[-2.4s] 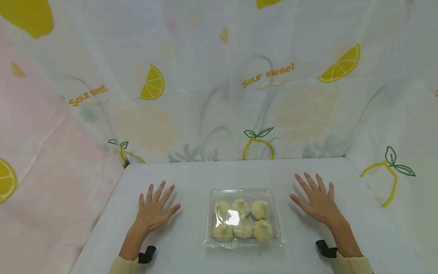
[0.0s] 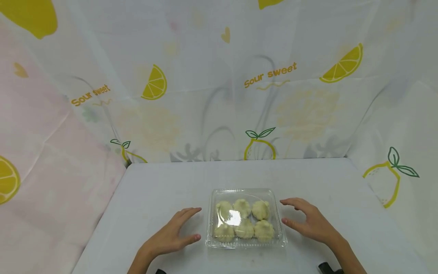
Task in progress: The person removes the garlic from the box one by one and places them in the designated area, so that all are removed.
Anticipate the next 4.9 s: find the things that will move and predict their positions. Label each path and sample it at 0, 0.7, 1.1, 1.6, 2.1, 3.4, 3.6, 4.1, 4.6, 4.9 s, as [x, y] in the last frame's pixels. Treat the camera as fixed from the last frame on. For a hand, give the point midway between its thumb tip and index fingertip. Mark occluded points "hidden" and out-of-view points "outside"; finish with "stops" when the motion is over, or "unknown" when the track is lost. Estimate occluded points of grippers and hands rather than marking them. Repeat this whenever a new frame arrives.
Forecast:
left hand: [195, 223] [200, 230] [201, 231] [202, 233] stops
right hand: [277, 212] [277, 223] stops

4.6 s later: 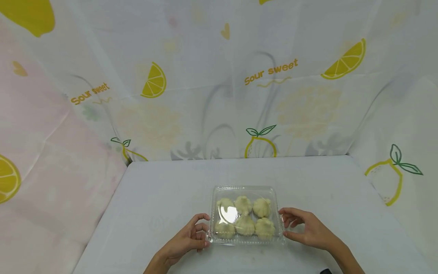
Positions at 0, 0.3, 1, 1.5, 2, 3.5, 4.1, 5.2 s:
left hand: [204, 232] [204, 232] [206, 232] [205, 223] [202, 211] [203, 179] stops

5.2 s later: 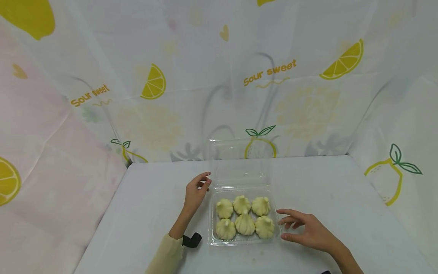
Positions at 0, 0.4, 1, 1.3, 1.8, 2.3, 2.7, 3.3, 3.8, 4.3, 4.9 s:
left hand: [204, 178] [205, 178] [205, 180] [205, 180] [204, 181] [205, 182] [205, 184] [205, 187] [204, 194] [200, 201] [202, 213]

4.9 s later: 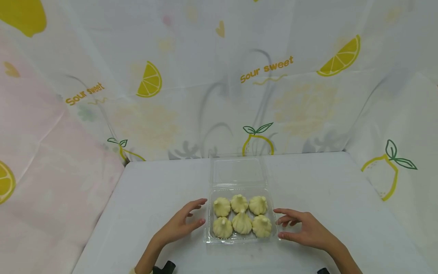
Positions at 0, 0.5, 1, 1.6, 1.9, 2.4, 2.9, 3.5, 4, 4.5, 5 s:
white garlic bulb: [261, 226] [261, 226] [261, 226] [261, 226] [261, 226] [261, 226] [261, 226] [262, 225] [264, 218] [274, 205] [284, 195]
left hand: [200, 211] [201, 219] [201, 223] stops
right hand: [272, 224] [272, 224] [272, 223] [271, 220] [269, 217] [262, 222] [260, 224] [261, 223] [263, 216] [276, 203] [287, 192]

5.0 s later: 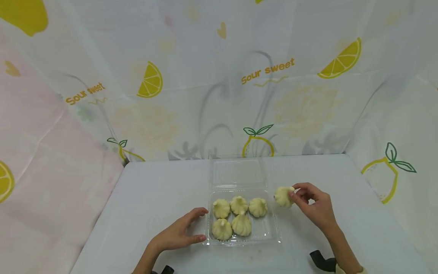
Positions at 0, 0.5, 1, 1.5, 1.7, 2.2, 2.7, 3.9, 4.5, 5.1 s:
right hand: [287, 194] [287, 191] [283, 194] [281, 195] [281, 195] [280, 195] [272, 198] [251, 209] [242, 214] [237, 216]

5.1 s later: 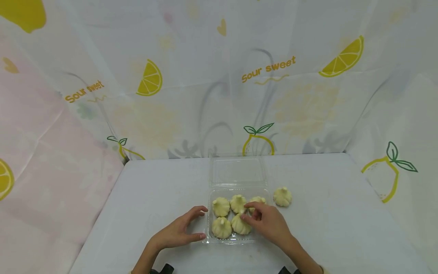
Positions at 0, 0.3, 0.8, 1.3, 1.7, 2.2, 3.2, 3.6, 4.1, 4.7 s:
white garlic bulb: [241, 223] [241, 223] [241, 224] [242, 223] [245, 219] [254, 209] [270, 195] [277, 190] [290, 186] [298, 185]
right hand: [237, 215] [236, 216] [235, 218] [237, 219] [241, 215] [250, 207] [272, 191] [278, 186] [292, 181] [300, 179]

